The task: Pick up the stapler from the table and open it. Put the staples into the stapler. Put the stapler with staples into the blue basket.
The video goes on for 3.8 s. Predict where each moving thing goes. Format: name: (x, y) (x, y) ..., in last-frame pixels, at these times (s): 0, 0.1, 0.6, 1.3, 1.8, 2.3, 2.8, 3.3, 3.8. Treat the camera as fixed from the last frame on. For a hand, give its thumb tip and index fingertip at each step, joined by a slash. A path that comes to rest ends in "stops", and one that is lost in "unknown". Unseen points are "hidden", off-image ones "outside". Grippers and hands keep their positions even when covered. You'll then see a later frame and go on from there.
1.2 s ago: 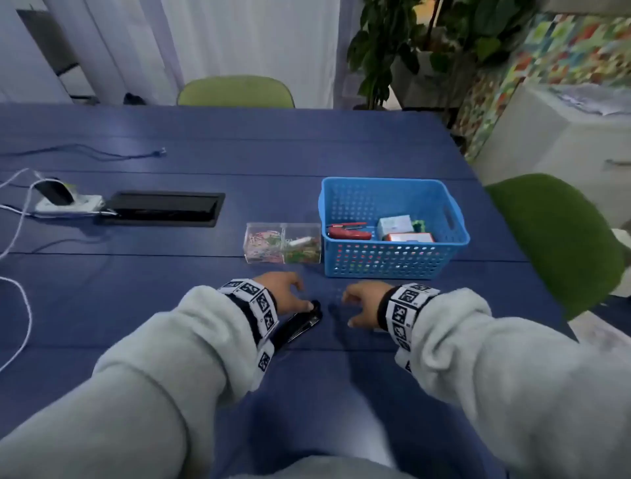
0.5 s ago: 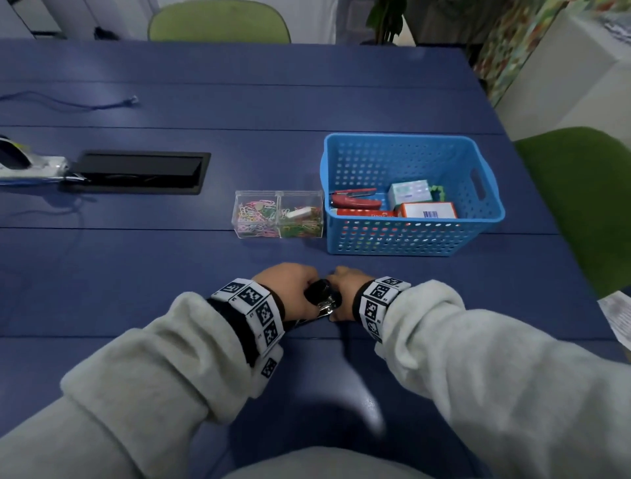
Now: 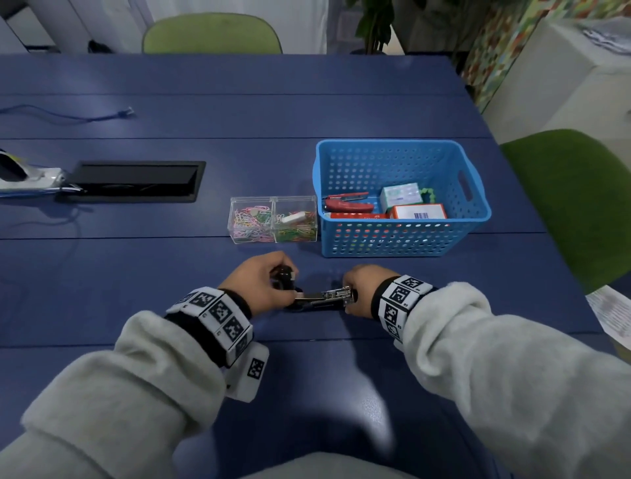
black stapler: (312, 296) (311, 295) (305, 305) (321, 309) (317, 304) (316, 304) (308, 303) (314, 294) (333, 287)
silver strip of staples: hidden hidden hidden (383, 318) (339, 296) (337, 301) (337, 301) (338, 287) hidden
left hand: (292, 295)/(297, 279) (284, 294)/(288, 278) (262, 309)/(273, 285) (297, 314)/(318, 295) (298, 313)/(317, 294) (298, 313)/(317, 293) (270, 317)/(275, 290) (284, 299)/(286, 264) (333, 296)/(331, 272)
right hand: (348, 307)/(348, 294) (350, 305)/(352, 292) (348, 319)/(349, 296) (389, 324)/(393, 312) (345, 300)/(343, 294) (339, 300)/(337, 296) (347, 307)/(346, 297) (344, 293)/(345, 287) (325, 274)/(339, 278)

